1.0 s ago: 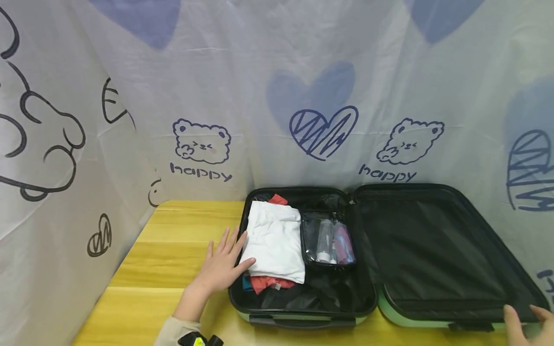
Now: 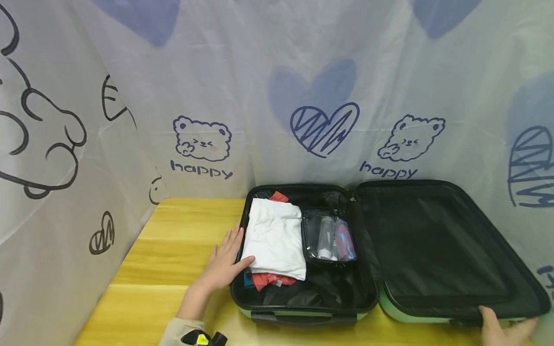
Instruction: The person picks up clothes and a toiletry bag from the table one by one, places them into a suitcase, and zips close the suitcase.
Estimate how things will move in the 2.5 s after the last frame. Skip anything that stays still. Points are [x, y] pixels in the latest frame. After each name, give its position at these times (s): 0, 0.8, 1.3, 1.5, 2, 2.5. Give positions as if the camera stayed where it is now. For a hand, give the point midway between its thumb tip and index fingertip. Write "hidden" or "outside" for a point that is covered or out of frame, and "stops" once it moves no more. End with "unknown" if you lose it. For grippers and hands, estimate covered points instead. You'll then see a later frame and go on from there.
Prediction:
mint green suitcase lid: [444, 249] [449, 241] [455, 229] [455, 220] [447, 201] [418, 192]
right hand: [500, 304] [513, 292] [521, 271] [515, 265] [462, 246] [412, 244]

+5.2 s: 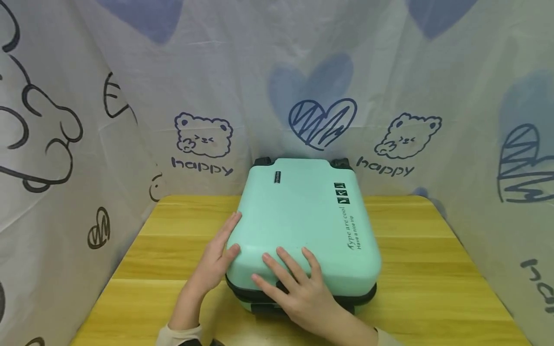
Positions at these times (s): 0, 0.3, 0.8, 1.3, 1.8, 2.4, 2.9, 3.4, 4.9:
left hand: [242, 226] [254, 236] [264, 247] [264, 254] [258, 252] [264, 255] [281, 266] [283, 272] [284, 272]
right hand: [264, 274] [269, 281] [287, 279] [341, 251] [352, 251] [356, 251] [368, 244] [377, 235] [364, 250]

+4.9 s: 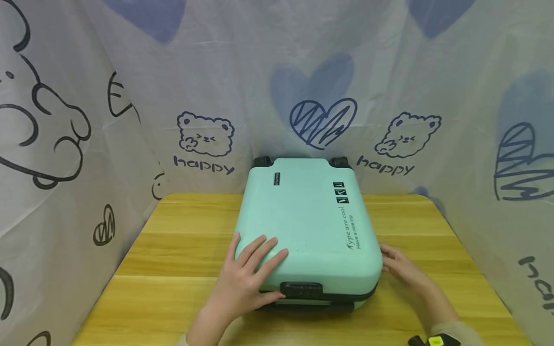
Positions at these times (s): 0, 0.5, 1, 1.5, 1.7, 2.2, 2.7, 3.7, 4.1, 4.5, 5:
metal zipper pull: hidden hidden hidden hidden hidden [382, 291] [372, 297] [350, 304] [349, 305] [352, 312] [354, 302]
right hand: [363, 249] [368, 251] [373, 256] [376, 270] [376, 276] [375, 291] [366, 302] [344, 304] [349, 301] [346, 300] [340, 298]

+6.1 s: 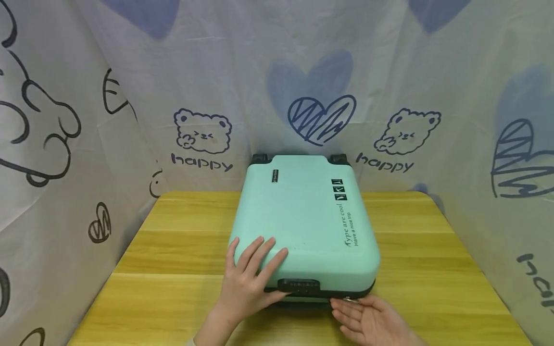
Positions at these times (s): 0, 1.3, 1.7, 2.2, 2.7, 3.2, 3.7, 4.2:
metal zipper pull: [351, 301] [340, 300] [343, 305] [346, 304] [345, 308] [335, 308] [322, 308] [316, 308]
right hand: [341, 294] [332, 295] [336, 300] [339, 299] [338, 303] [329, 303] [315, 302] [312, 303]

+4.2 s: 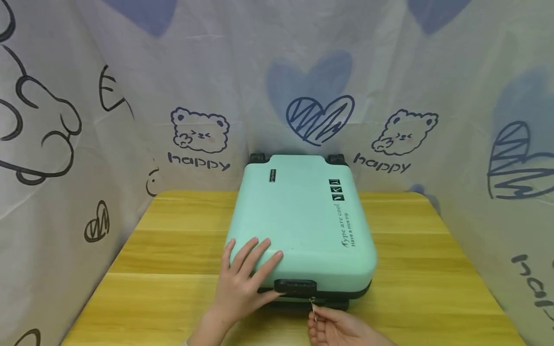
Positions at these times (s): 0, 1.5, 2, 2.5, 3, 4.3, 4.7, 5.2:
metal zipper pull: [313, 309] [292, 308] [297, 309] [297, 303] [297, 303] [292, 307] [289, 307] [288, 304]
left hand: [280, 270] [269, 263] [249, 263] [236, 272] [263, 297] [291, 299] stops
right hand: [309, 304] [288, 304] [295, 313] [313, 300] [343, 253] [303, 266] [301, 271] [301, 271]

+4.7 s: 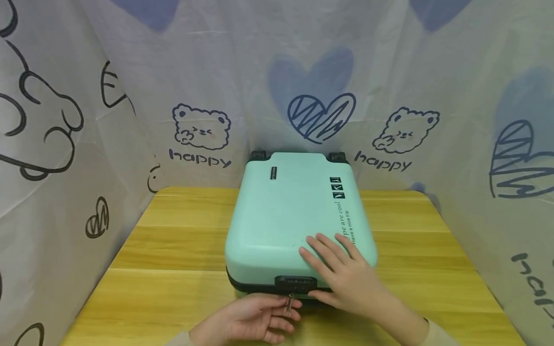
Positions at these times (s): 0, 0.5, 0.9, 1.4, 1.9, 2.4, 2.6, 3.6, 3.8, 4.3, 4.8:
metal zipper pull: [289, 303] [288, 300] [286, 302] [273, 304] [264, 299] [251, 295] [247, 295] [236, 291] [235, 291] [227, 283] [230, 285]
left hand: [291, 296] [288, 295] [287, 297] [274, 298] [264, 296] [249, 294] [244, 293] [234, 287] [231, 285] [223, 277] [230, 282]

